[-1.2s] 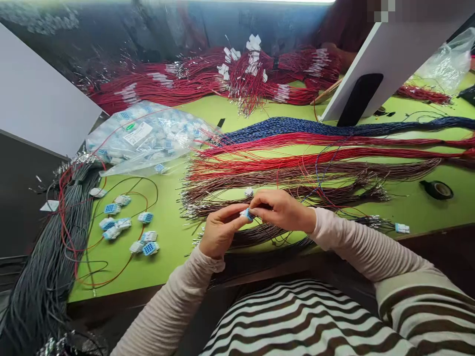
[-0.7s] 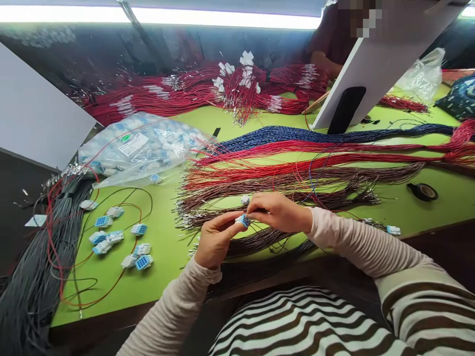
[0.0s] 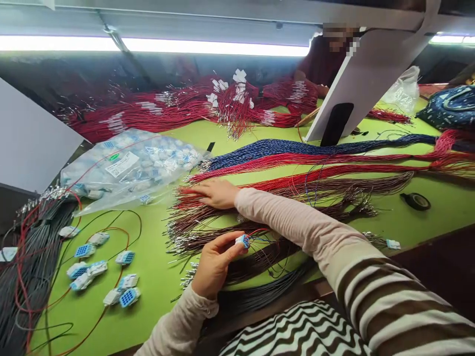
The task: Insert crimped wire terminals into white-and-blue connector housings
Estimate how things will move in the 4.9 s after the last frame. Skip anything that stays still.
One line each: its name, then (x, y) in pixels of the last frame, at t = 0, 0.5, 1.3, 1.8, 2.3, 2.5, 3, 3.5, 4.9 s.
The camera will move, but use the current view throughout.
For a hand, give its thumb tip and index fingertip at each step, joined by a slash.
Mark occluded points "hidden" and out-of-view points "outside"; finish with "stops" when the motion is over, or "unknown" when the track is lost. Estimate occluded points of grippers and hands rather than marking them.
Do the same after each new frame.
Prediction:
thin red wire with crimped terminal: hidden (257, 164) (216, 170) (244, 192) (269, 209) (267, 218) (267, 229) (265, 232) (261, 237)
right hand: (200, 200)/(193, 191) (249, 162)/(249, 164) (200, 171)/(207, 177) (232, 200)/(224, 201) (255, 209)/(255, 209) (258, 219)/(261, 224) (263, 232)/(267, 237) (260, 233)/(264, 238) (253, 237)/(254, 240)

